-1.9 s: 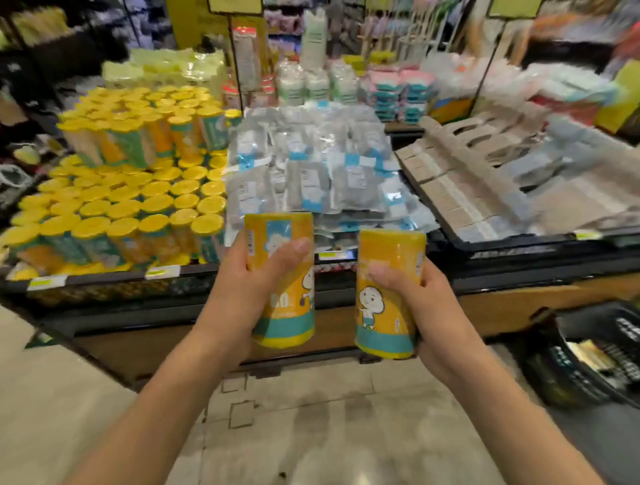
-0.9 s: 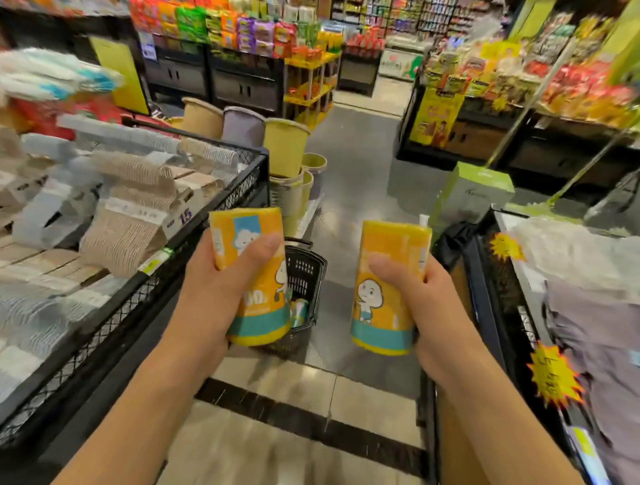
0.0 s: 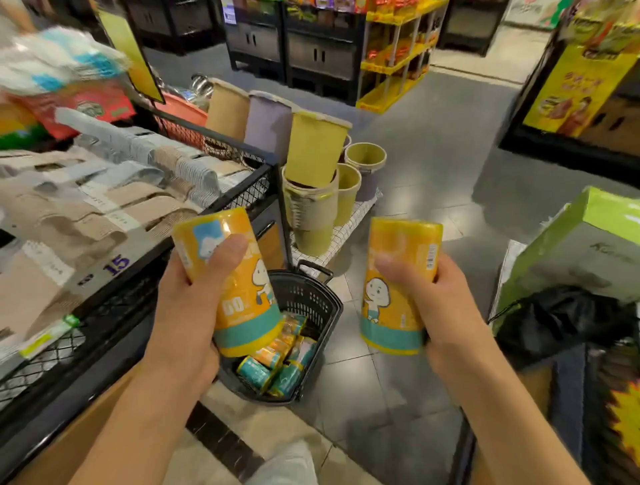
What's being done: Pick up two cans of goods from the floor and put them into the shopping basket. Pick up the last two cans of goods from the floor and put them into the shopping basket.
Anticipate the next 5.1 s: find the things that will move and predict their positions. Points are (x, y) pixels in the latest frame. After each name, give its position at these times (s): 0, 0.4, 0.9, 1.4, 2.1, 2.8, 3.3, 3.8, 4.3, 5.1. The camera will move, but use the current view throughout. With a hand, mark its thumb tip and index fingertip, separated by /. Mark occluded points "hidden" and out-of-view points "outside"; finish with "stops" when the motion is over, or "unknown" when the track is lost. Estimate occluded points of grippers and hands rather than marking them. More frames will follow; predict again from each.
orange can with teal band: (230, 283) (235, 230) (234, 241) (262, 288) (280, 328) stops
orange can with teal band: (400, 286) (332, 193) (281, 187) (286, 241) (300, 277) (304, 279) (297, 290) (294, 306) (292, 311) (280, 268)
left hand: (244, 246)/(229, 227) (246, 198)/(228, 201) (233, 214)/(221, 228) (260, 266)/(251, 276) (279, 312)/(267, 329) (281, 317)/(268, 330) (275, 322)/(262, 324) (265, 332)/(252, 337) (268, 339)/(254, 342) (218, 306)/(204, 317)
right hand: (379, 263)/(385, 246) (313, 178)/(319, 172) (270, 191)/(272, 192) (276, 248)/(276, 242) (290, 279)/(289, 276) (295, 283)/(294, 279) (289, 295)/(290, 290) (284, 312)/(293, 302) (285, 317)/(294, 301) (219, 286)/(217, 286)

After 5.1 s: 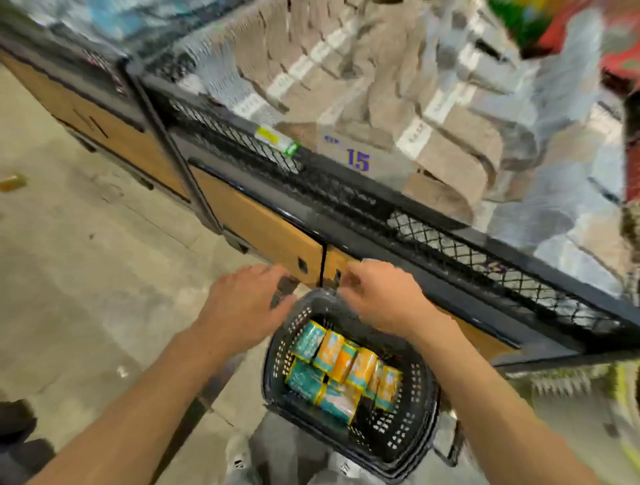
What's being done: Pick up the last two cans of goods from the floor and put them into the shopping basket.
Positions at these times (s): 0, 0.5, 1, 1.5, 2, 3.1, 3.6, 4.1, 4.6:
left hand: (299, 293)/(290, 277) outside outside outside outside outside outside outside outside
right hand: (338, 287)/(343, 284) outside outside outside outside outside outside outside/(1, 179) outside

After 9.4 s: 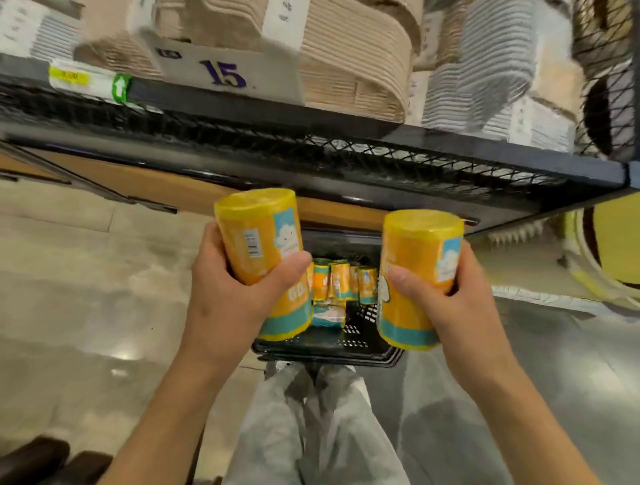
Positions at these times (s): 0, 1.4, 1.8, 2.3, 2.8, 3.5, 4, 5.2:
orange can with teal band: (268, 264) (293, 319) (293, 316) (289, 312) (289, 312) hidden hidden hidden
orange can with teal band: (418, 279) (330, 320) (327, 320) (329, 325) (329, 325) hidden hidden hidden
left hand: (305, 263)/(266, 224) (291, 325)/(301, 304) (293, 327)/(301, 300) (289, 314)/(289, 290) (113, 306)/(110, 297) unknown
right hand: (386, 279)/(412, 245) (324, 330)/(323, 304) (319, 330)/(320, 303) (319, 311)/(319, 288) (159, 299)/(167, 277) unknown

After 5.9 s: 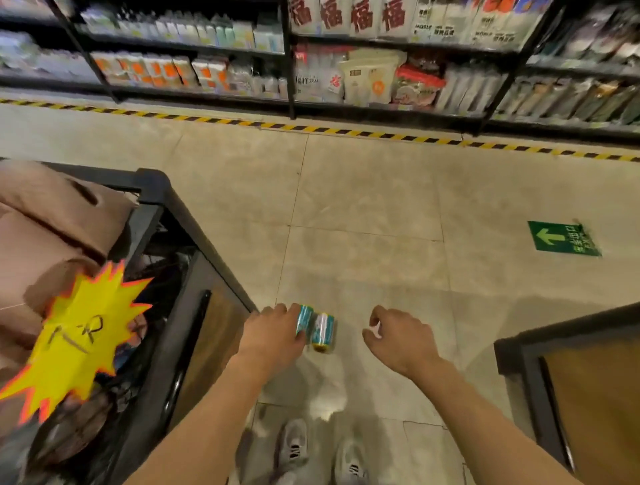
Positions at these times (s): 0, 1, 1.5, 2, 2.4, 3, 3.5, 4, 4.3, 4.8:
teal can with yellow rims: (302, 323) (300, 323) (333, 282) hidden hidden hidden hidden hidden hidden hidden
teal and white can with yellow rims: (323, 331) (324, 332) (400, 290) hidden hidden hidden hidden hidden hidden hidden
left hand: (305, 323)/(296, 309) (309, 323)/(296, 315) (348, 278)/(330, 263) unknown
right hand: (364, 328)/(372, 321) (316, 326)/(326, 325) (387, 281)/(401, 275) unknown

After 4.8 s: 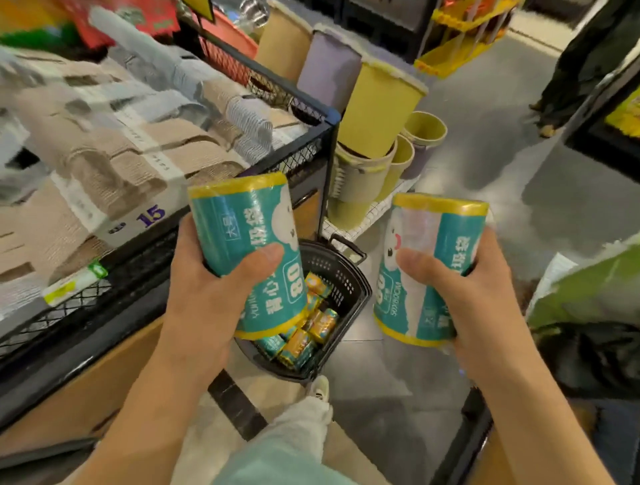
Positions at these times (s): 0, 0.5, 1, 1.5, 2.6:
teal can with yellow rims: (250, 257) (264, 194) (302, 230) (296, 298) (299, 308)
teal and white can with yellow rims: (428, 270) (372, 160) (346, 191) (323, 274) (316, 287)
left hand: (276, 258)/(244, 210) (283, 185)/(240, 176) (313, 220)/(283, 225) (302, 289)/(284, 293) (303, 300)/(281, 307)
right hand: (397, 264)/(428, 227) (359, 159)/(358, 138) (336, 200)/(337, 181) (314, 280)/(319, 267) (308, 291)/(311, 276)

